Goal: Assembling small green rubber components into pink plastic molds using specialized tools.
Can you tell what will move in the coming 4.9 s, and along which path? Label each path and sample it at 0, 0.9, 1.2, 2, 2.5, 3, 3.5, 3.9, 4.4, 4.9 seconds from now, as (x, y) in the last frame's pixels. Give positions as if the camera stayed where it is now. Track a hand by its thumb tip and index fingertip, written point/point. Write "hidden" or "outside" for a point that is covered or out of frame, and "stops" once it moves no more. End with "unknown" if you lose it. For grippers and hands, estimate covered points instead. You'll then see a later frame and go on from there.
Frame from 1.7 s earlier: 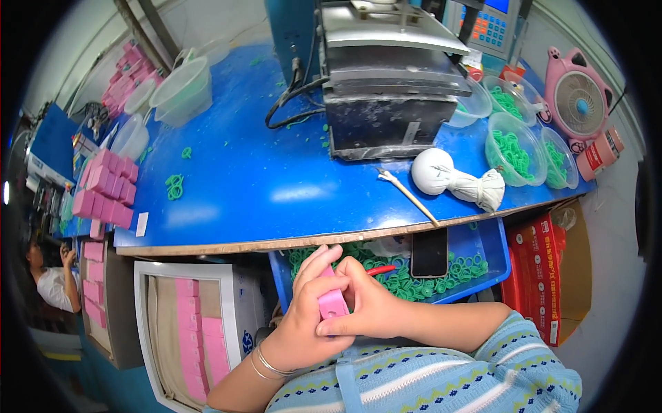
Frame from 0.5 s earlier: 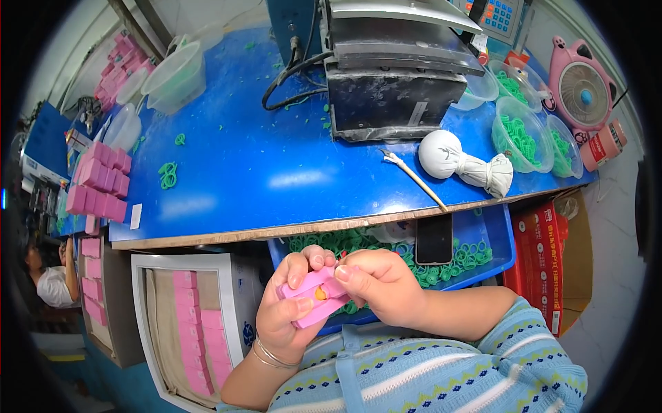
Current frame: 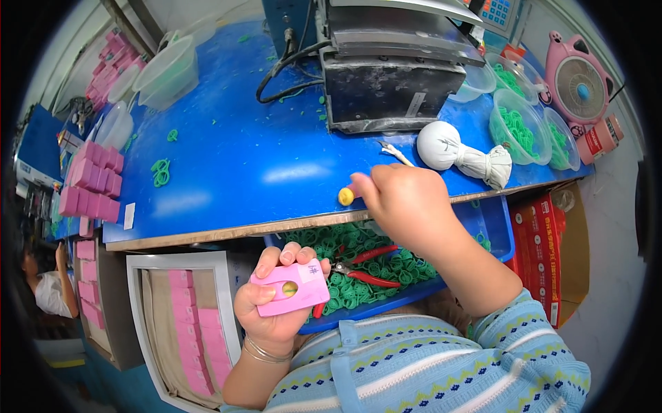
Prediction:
small pink mold with round hole: (291, 288) (292, 289) (320, 296) (346, 269) (340, 274) (340, 275) (320, 274) (274, 290) (296, 296) (297, 296)
pink insert with yellow plug: (351, 194) (364, 178) stops
green ring with stem: hidden hidden hidden hidden hidden hidden (307, 274) (267, 277) (304, 295) (301, 292)
left hand: (272, 299)/(263, 277) (263, 280)/(281, 253) (346, 332)/(321, 242) (401, 331)/(321, 226) (341, 288)/(317, 237) (332, 291)/(312, 244) (319, 330)/(305, 230) (211, 247)/(283, 254) (245, 259)/(283, 249) (242, 253)/(289, 253)
right hand: (358, 175)/(370, 184) (328, 317)/(308, 285) (347, 275)/(327, 266) (353, 265)/(339, 271) (356, 289)/(352, 267) (368, 256)/(367, 249) (362, 241)/(343, 260) (334, 327)/(338, 308) (324, 291)/(310, 277) (332, 270)/(328, 271)

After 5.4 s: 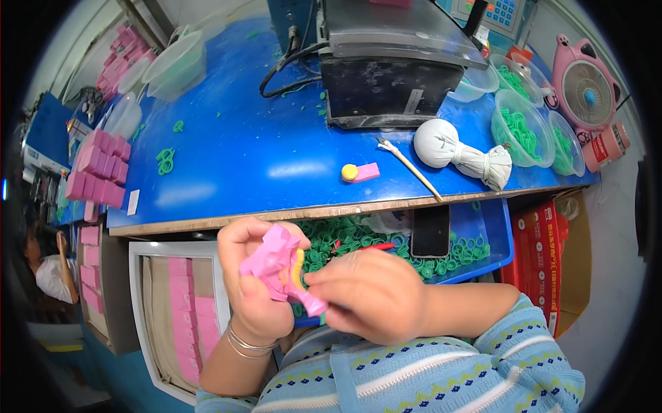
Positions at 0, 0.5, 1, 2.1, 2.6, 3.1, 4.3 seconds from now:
small pink mold with round hole: (279, 268) (269, 178) (277, 177) stops
green ring with stem: (317, 255) (347, 221) (321, 250) (352, 283) (320, 270) (323, 271) (318, 281)
wooden-handled knife tool: (410, 168) (410, 168) (410, 168) (410, 168) (395, 165) (436, 213) (408, 319)
left hand: (236, 271)/(264, 219) (283, 184)/(242, 149) (328, 259)/(323, 229) (341, 283)/(350, 274) (323, 280)/(326, 253) (322, 281)/(329, 257) (328, 288)/(328, 266)
right hand: (321, 311)/(318, 291) (355, 217)/(341, 213) (352, 256)/(343, 235) (357, 265)/(365, 275) (421, 189)/(423, 175) (418, 222)/(413, 207) (354, 306)/(353, 292)

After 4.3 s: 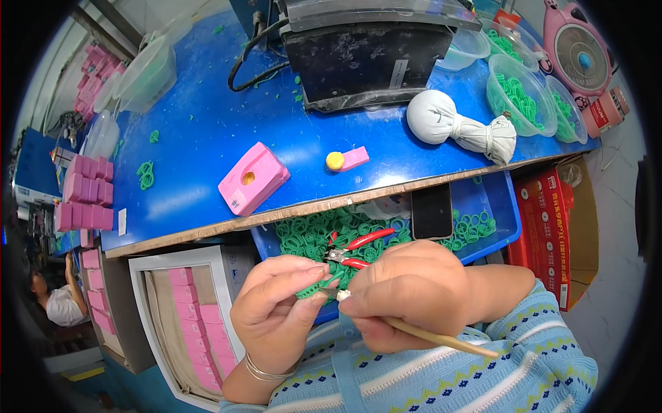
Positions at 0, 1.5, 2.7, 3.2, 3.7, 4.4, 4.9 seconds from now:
green ring with stem: (313, 289) (313, 290) (321, 283) (329, 290) (328, 289) (323, 290) (317, 297)
wooden-handled knife tool: (414, 329) (420, 344) (415, 150) (420, 158) stops
left hand: (325, 294)/(321, 272) (325, 296)/(319, 275) (322, 301)/(308, 253) (337, 304)/(316, 257) (346, 311)/(317, 285) (335, 311)/(302, 256) (341, 325)/(315, 270)
right hand: (354, 314)/(349, 303) (355, 322)/(338, 304) (408, 177)/(415, 161) (351, 290)/(363, 280) (345, 294)/(362, 281) (348, 298)/(359, 284) (349, 298)/(358, 283)

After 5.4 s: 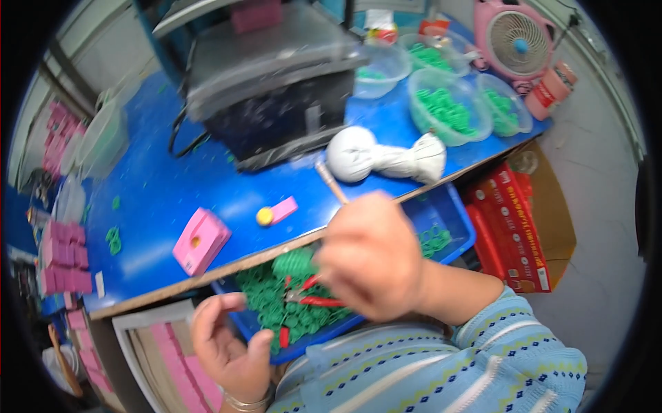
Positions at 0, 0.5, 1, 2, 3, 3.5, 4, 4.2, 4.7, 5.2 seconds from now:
small pink mold with round hole: (202, 242) (207, 238) (220, 303) (255, 325) (268, 324) (283, 331) (306, 353) (301, 338) (290, 328) (275, 325)
pink insert with yellow plug: (275, 213) (275, 213) (275, 213) (275, 213) (259, 305) (275, 316) (297, 331) (294, 328) (286, 321) (279, 315)
white cloth powder pouch: (381, 158) (381, 158) (381, 158) (347, 161) (383, 146) stops
left hand: (273, 327)/(221, 297) (225, 253)/(191, 224) (218, 278)/(216, 252) (211, 286)/(269, 287) (263, 312)/(253, 301) (280, 320)/(277, 299) (318, 337)/(305, 324) (311, 332)/(295, 314) (295, 313)/(279, 296) (267, 310)/(254, 290)
right hand: (328, 267)/(332, 253) (335, 177)/(345, 163) (289, 347)/(273, 330) (376, 184)/(345, 163) (309, 310)/(288, 294) (298, 346)/(291, 311) (271, 301)/(294, 307) (269, 305)/(295, 303) (282, 312)/(280, 287) (283, 324)/(283, 307)

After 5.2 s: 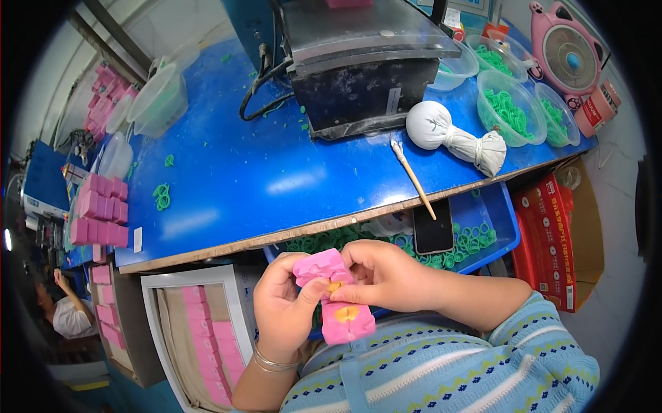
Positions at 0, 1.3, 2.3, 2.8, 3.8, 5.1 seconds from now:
small pink mold with round hole: (333, 295) (331, 288) (337, 292) (329, 274) (352, 287) (259, 209)
clear plastic plate: (364, 30) (364, 30) (364, 30) (364, 30) (364, 30) (386, 98)
large pink mold block: (349, 3) (349, 3) (349, 3) (349, 3) (349, 3) (376, 23)
left hand: (325, 280)/(313, 259) (327, 283)/(321, 255) (330, 290)/(318, 250) (315, 284)/(318, 237) (373, 327)/(325, 247) (282, 233)/(236, 185)
right hand: (334, 297)/(336, 280) (342, 290)/(337, 272) (343, 290)/(336, 272) (345, 286)/(348, 261) (353, 246)/(328, 264) (477, 147)/(403, 144)

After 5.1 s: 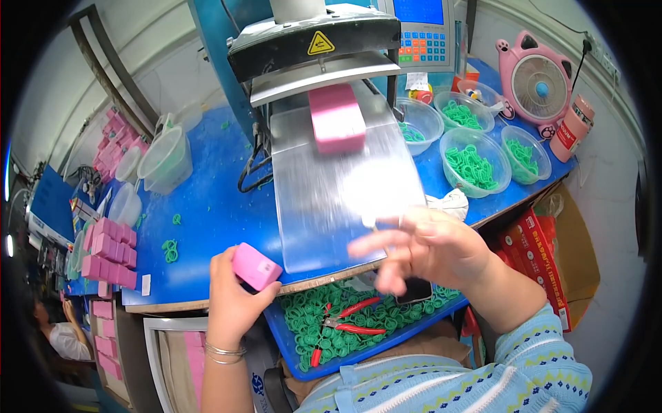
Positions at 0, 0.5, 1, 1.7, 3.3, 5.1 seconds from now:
small pink mold with round hole: (255, 266) (255, 257) (254, 248) (254, 248) hidden hidden
clear plastic plate: (346, 181) (319, 314) (310, 306) (333, 287) (341, 119) (332, 120)
large pink mold block: (336, 118) (289, 269) (302, 304) (309, 230) (154, 339) (217, 332)
left hand: (274, 287)/(236, 246) (305, 299)/(251, 222) (311, 330)/(291, 307) (267, 272)/(224, 245) (165, 335)/(136, 348) (320, 369)/(290, 329)
right hand: (418, 214)/(363, 216) (353, 334)/(319, 322) (349, 351)/(322, 332) (420, 324)/(359, 295) (406, 108)/(399, 140) (293, 339)/(314, 333)

